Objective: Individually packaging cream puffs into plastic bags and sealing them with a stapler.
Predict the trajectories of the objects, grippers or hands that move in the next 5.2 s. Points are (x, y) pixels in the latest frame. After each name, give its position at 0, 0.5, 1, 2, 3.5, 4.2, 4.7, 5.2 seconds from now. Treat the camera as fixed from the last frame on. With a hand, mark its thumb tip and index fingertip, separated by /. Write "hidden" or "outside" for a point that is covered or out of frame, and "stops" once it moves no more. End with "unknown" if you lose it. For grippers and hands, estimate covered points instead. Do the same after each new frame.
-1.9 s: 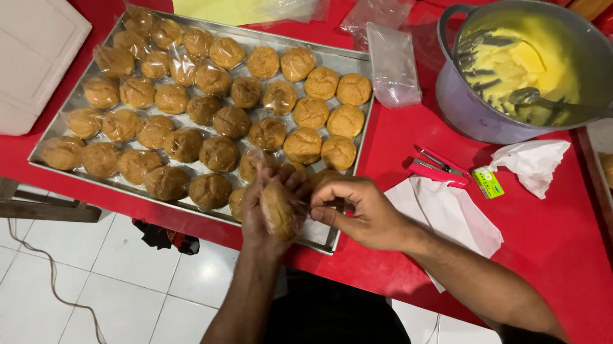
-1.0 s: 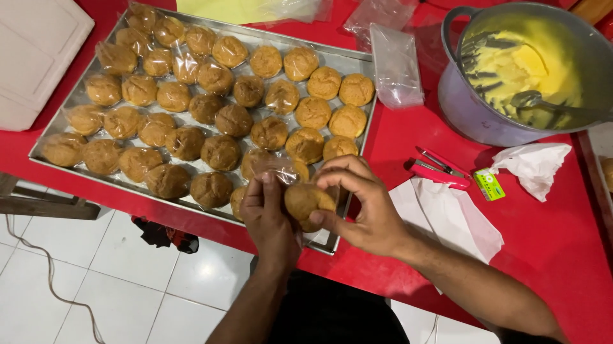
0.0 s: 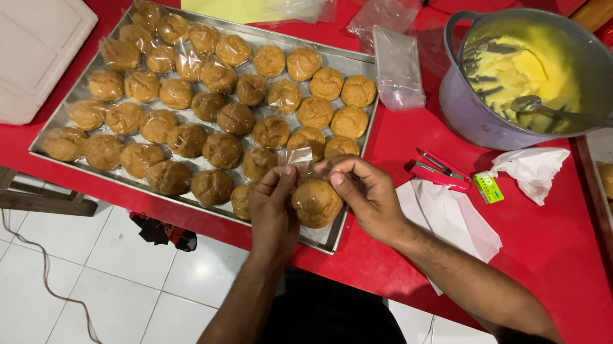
golden cream puff: (316, 203) (318, 210) (330, 219) (327, 226) (291, 226) (297, 211) (309, 205) (299, 239)
small clear plastic bag: (309, 188) (313, 202) (326, 209) (324, 213) (297, 213) (302, 212) (313, 207) (304, 233)
left hand: (291, 166)/(297, 172) (287, 172)/(300, 187) (300, 180)/(313, 190) (301, 172)/(309, 186) (312, 169)/(292, 189) (268, 168)/(303, 185) (281, 172)/(312, 181) (295, 191)/(327, 208)
right hand: (331, 172)/(325, 180) (329, 188)/(324, 181) (327, 185)/(331, 199) (325, 195)/(330, 205) (306, 248)/(301, 215) (313, 224)/(324, 185) (320, 217)/(347, 173) (324, 219)/(326, 178)

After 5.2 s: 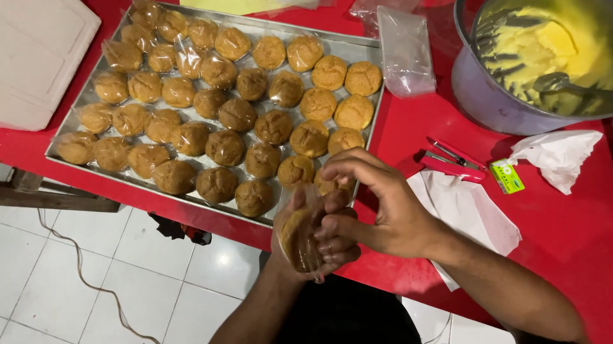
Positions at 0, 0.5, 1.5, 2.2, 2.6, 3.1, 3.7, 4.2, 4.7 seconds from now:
golden cream puff: (299, 239) (309, 234) (327, 186) (336, 175) (336, 173) (319, 183) (287, 175) (301, 181) (309, 192)
small clear plastic bag: (303, 233) (311, 229) (328, 182) (340, 171) (340, 168) (330, 184) (291, 173) (309, 182) (309, 190)
left hand: (294, 189)/(328, 206) (311, 165)/(350, 196) (320, 206)/(320, 177) (318, 207)/(319, 215) (326, 209)/(321, 205) (289, 183)/(296, 152) (269, 186)/(256, 153) (305, 202)/(274, 164) (296, 199)/(287, 163)
right hand: (321, 220)/(322, 177) (320, 222)/(326, 198) (330, 183)/(342, 160) (349, 168)/(362, 152) (350, 165)/(361, 145) (327, 202)/(341, 153) (344, 186)/(341, 180) (328, 187)/(318, 150) (333, 198)/(319, 180)

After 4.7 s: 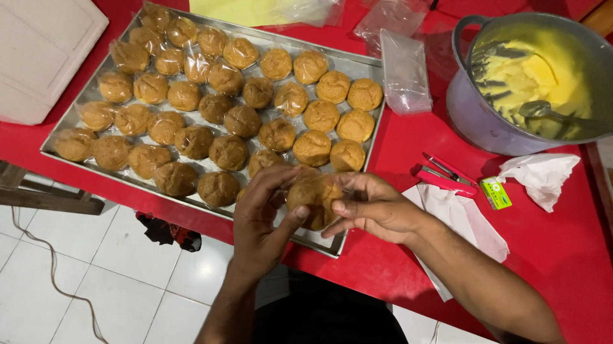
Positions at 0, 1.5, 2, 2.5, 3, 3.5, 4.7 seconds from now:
golden cream puff: (314, 200) (357, 173) (344, 190) (331, 197) (347, 183) (349, 187) (330, 212)
small clear plastic bag: (314, 198) (264, 174) (274, 175) (306, 171) (299, 166) (301, 167) (314, 165)
left hand: (304, 205)/(297, 170) (213, 169)/(223, 159) (228, 166)/(234, 155) (287, 171)/(290, 160) (267, 178)/(268, 177) (263, 178)/(263, 177) (254, 176)/(259, 173)
right hand: (336, 207)/(322, 188) (381, 168)/(358, 161) (363, 183)/(340, 170) (350, 196)/(330, 184) (367, 183)/(345, 174) (371, 191)/(352, 180) (336, 232)/(319, 201)

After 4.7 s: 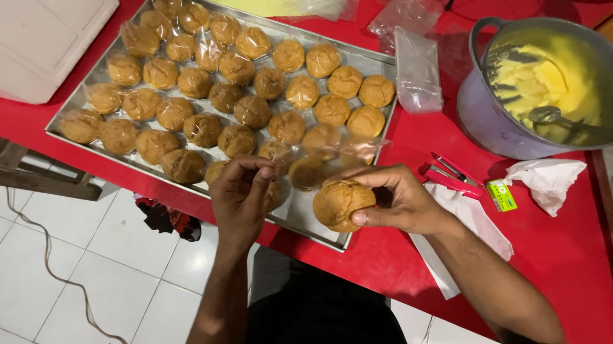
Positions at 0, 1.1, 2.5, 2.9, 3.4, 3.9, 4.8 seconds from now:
golden cream puff: (343, 204) (328, 221) (336, 191) (328, 187) (319, 184) stops
small clear plastic bag: (328, 157) (324, 184) (272, 172) (287, 172) (299, 178) (310, 178) (312, 181)
left hand: (267, 165)/(272, 162) (294, 208)/(249, 158) (230, 180)/(239, 152) (241, 182)/(243, 150) (261, 183)/(264, 150) (277, 180)/(284, 147) (304, 205)/(300, 157)
right hand: (349, 224)/(332, 193) (338, 241)/(330, 220) (349, 200)/(340, 165) (342, 198)/(347, 170) (334, 197)/(352, 186) (334, 194)/(355, 195) (345, 190)/(355, 185)

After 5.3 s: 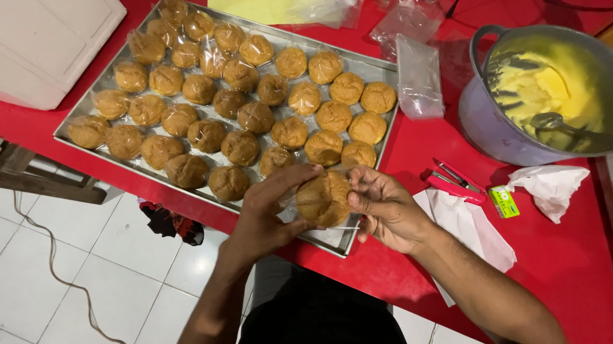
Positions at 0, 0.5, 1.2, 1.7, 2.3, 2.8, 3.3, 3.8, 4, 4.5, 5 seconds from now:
golden cream puff: (323, 199) (316, 200) (319, 210) (320, 214) (350, 229) (374, 232) (363, 220) (367, 215) (367, 214) (371, 222) (372, 224)
small clear plastic bag: (321, 199) (316, 199) (325, 205) (327, 209) (353, 221) (376, 222) (363, 210) (366, 208) (366, 208) (369, 211) (370, 214)
left hand: (325, 223)/(319, 173) (323, 210)/(312, 176) (333, 217)/(326, 185) (330, 223)/(329, 188) (321, 230)/(331, 189) (364, 227)/(360, 214) (352, 212)/(352, 193) (358, 214)/(356, 188) (355, 211)/(352, 187) (359, 188)/(359, 190) (364, 186)/(365, 191)
right hand: (350, 197)/(352, 185) (342, 206)/(338, 181) (346, 208)/(342, 194) (346, 212)/(359, 205) (370, 215)/(379, 201) (393, 197)/(396, 199) (395, 209)/(388, 191) (395, 200)/(394, 205) (400, 197)/(398, 200) (398, 192)/(389, 195) (394, 194)/(391, 208)

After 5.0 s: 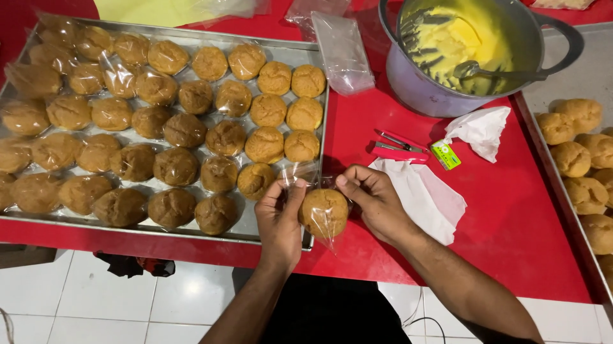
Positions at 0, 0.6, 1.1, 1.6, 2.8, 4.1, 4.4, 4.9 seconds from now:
golden cream puff: (324, 212) (322, 218) (323, 221) (324, 222) (293, 204) (308, 190) (312, 188) (308, 185)
small clear plastic bag: (320, 204) (319, 210) (319, 213) (320, 212) (292, 197) (298, 183) stops
left hand: (304, 178)/(308, 183) (300, 180)/(309, 188) (304, 184)/(312, 196) (305, 184)/(313, 189) (280, 171)/(288, 173) (273, 168)/(285, 167) (282, 171)/(287, 166) (282, 164)/(284, 161)
right hand: (339, 177)/(340, 191) (332, 185)/(332, 193) (332, 183)/(331, 198) (331, 189)/(332, 198) (323, 217)/(314, 204) (330, 207)/(326, 190) (331, 203)/(324, 188) (325, 219)/(332, 194)

